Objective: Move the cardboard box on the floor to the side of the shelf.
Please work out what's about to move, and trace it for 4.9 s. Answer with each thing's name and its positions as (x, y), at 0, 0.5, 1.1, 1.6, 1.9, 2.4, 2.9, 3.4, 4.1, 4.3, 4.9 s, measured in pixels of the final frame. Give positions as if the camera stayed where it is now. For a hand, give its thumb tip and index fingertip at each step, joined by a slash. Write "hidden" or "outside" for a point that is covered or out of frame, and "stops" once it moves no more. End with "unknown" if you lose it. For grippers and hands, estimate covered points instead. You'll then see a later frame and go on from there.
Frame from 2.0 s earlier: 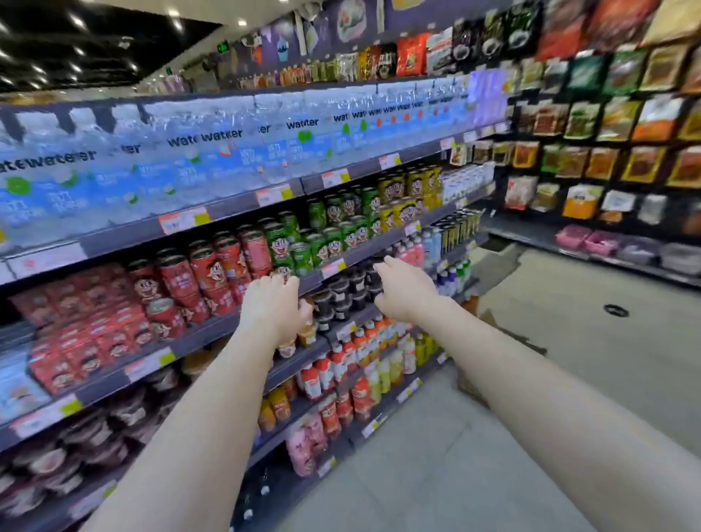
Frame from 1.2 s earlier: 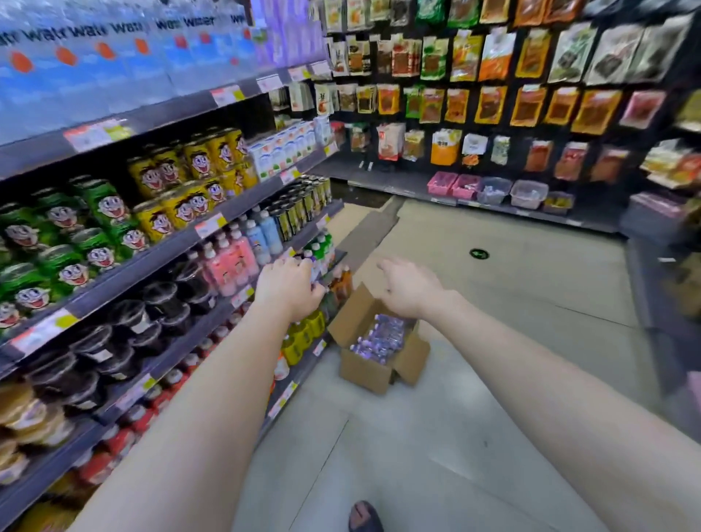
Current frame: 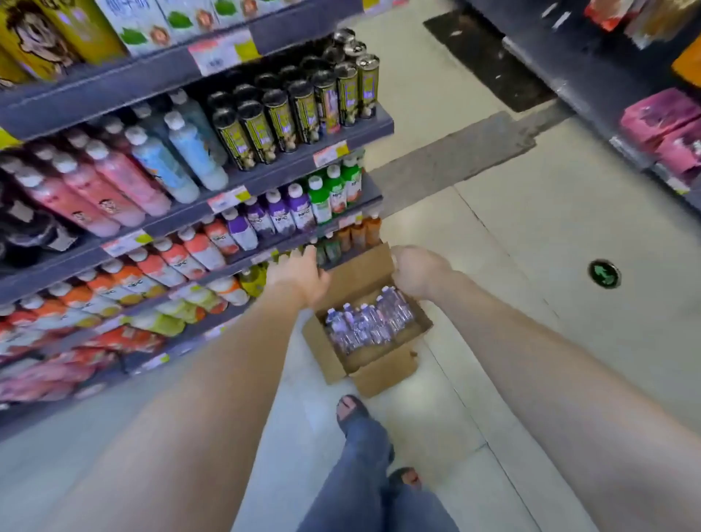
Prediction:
open cardboard box: (367, 324) (367, 324) (373, 321) (373, 325) (374, 324) (370, 328) (343, 340) (301, 396) (169, 524) outside outside
left hand: (324, 269)/(310, 252) (317, 275)/(302, 267) (333, 313)/(325, 308) (328, 335)/(311, 316) (326, 331)/(311, 315) (318, 334)/(304, 314) (275, 356)/(255, 329) (216, 425)/(192, 392) outside outside outside
right hand: (399, 268)/(395, 257) (383, 269)/(381, 254) (395, 292)/(396, 274) (402, 290)/(402, 267) (402, 290)/(401, 269) (404, 293)/(400, 271) (387, 301)/(383, 272) (356, 354)/(346, 319) (229, 474)/(210, 430) (157, 519)/(138, 476) outside

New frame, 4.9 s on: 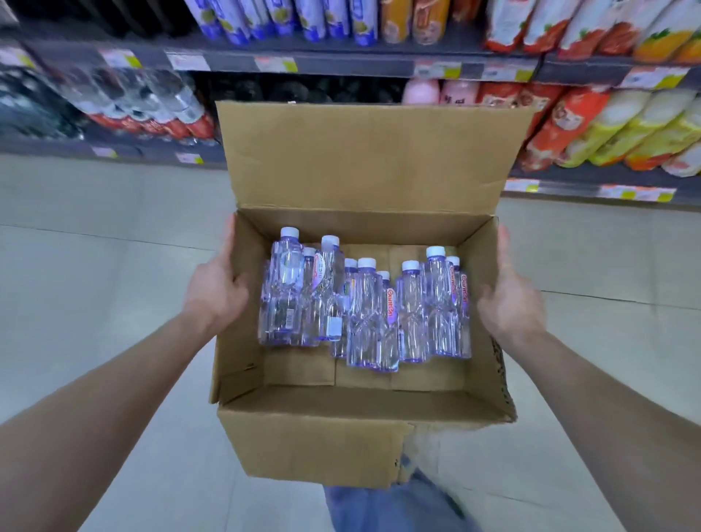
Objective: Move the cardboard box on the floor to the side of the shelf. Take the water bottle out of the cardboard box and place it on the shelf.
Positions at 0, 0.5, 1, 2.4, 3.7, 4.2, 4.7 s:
open cardboard box: (364, 309) (250, 263) (214, 242) (265, 233) (275, 243) stops
small clear water bottle with white cap: (329, 289) (329, 289) (329, 289) (329, 289) (255, 226) (206, 187) outside
small clear water bottle with white cap: (365, 313) (365, 313) (365, 313) (365, 313) (264, 234) (232, 194) outside
left hand: (239, 276)/(226, 210) (137, 232)/(125, 178) (116, 206)/(110, 163) (199, 209)/(193, 180) (257, 217)/(244, 214) (202, 181)/(191, 168) outside
right hand: (486, 291)/(508, 223) (333, 246)/(346, 193) (266, 231)/(280, 188) (311, 221)/(321, 192) (255, 232)/(276, 232) (228, 204)/(237, 195) outside

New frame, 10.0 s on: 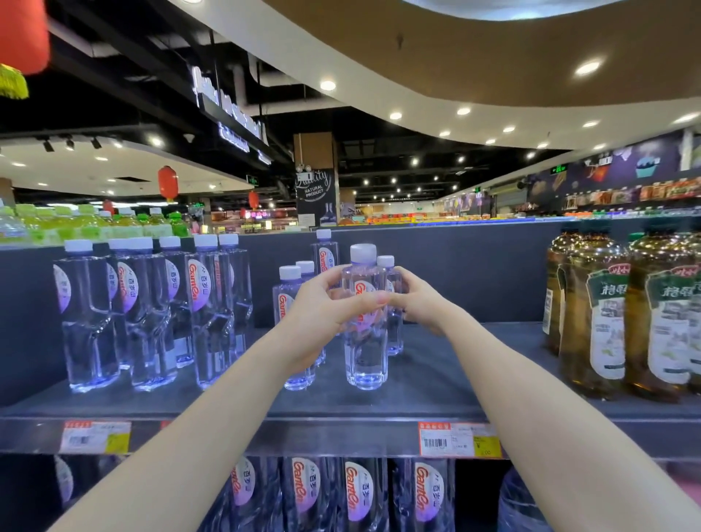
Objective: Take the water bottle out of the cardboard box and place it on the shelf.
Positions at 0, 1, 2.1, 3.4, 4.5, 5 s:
small clear water bottle with white cap: (365, 318) (359, 313) (379, 324) (382, 314) hidden hidden
small clear water bottle with white cap: (391, 307) (387, 303) (375, 299) (375, 299) hidden hidden
left hand: (387, 300)/(377, 271) (378, 294)/(372, 272) (370, 340)/(366, 311) (368, 354)/(359, 340) unknown
right hand: (378, 297)/(377, 277) (375, 305)/(373, 277) (379, 335)/(384, 300) (406, 350)/(421, 316) unknown

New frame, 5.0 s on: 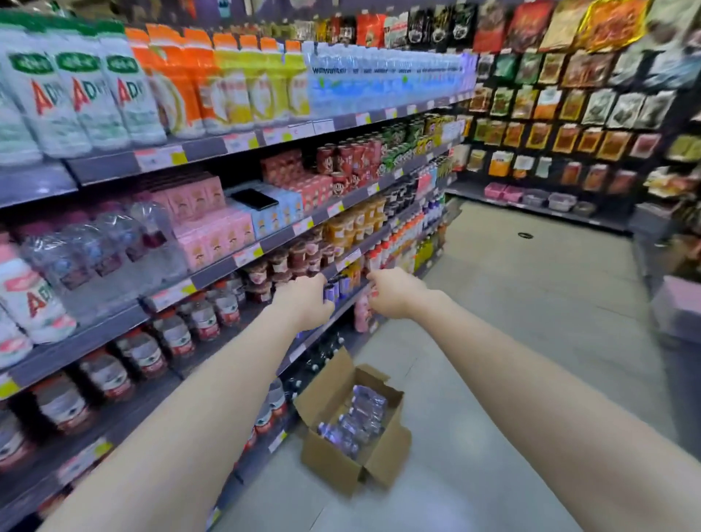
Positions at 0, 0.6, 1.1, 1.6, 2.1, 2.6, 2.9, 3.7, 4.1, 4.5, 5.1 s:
small clear water bottle with colorful label: hidden (335, 439) (335, 439) (335, 439) (335, 439) (333, 439) (332, 443) (330, 399) (317, 348) (311, 283) (338, 193)
small clear water bottle with white cap: hidden (368, 397) (368, 397) (368, 397) (368, 397) (369, 396) (370, 398) (348, 370) (337, 326) (337, 255) (384, 162)
left hand: (327, 300)/(320, 284) (352, 284)/(342, 279) (340, 321)/(330, 321) (342, 376)/(332, 380) (343, 418)/(338, 425) (335, 430)/(325, 435) (337, 427)/(328, 438) (340, 386)/(329, 392) (329, 336)/(316, 339) (327, 269)/(307, 269) (354, 171)/(318, 170)
right hand: (377, 295)/(372, 284) (383, 276)/(378, 272) (367, 308)/(358, 308) (358, 346)/(358, 347) (369, 385)/(368, 383) (359, 394)/(358, 386) (359, 399)/(364, 391) (344, 371)/(344, 367) (336, 327)/(332, 321) (334, 256)/(326, 248) (368, 165)/(349, 151)

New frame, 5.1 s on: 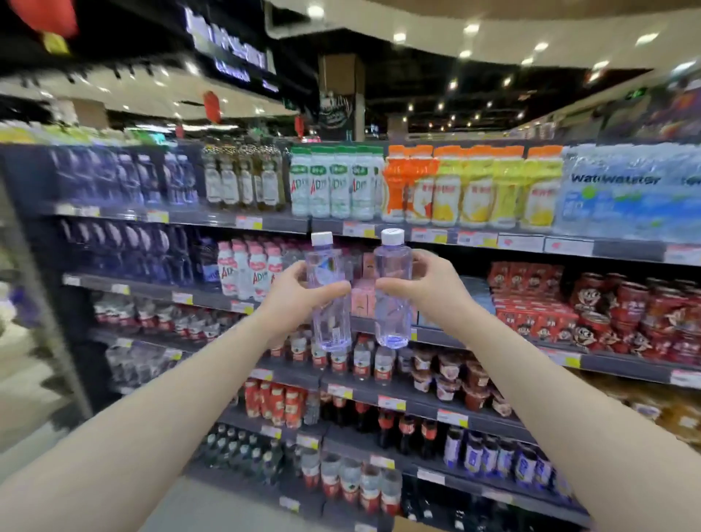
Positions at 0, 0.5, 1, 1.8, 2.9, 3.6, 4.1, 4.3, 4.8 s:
small clear water bottle with colorful label: (329, 293) (115, 231) outside (18, 197) (96, 176) (107, 176) (110, 175) (111, 176) (125, 173)
small clear water bottle with white cap: (392, 289) (188, 207) (30, 202) (71, 181) (135, 176) (147, 181) (152, 180) (154, 180) (131, 174)
left hand: (350, 280)/(326, 265) (143, 208)/(114, 187) outside (28, 188)/(26, 182) (102, 174)/(107, 169) (111, 172)/(119, 167) (114, 172)/(122, 166) (113, 172)/(122, 166) (127, 171)/(132, 165)
right hand: (374, 282)/(385, 263) (168, 194)/(194, 190) (7, 188)/(54, 184) (56, 174)/(87, 172) (132, 174)/(145, 170) (145, 187)/(158, 168) (150, 186)/(161, 168) (153, 186)/(162, 169) (127, 183)/(136, 178)

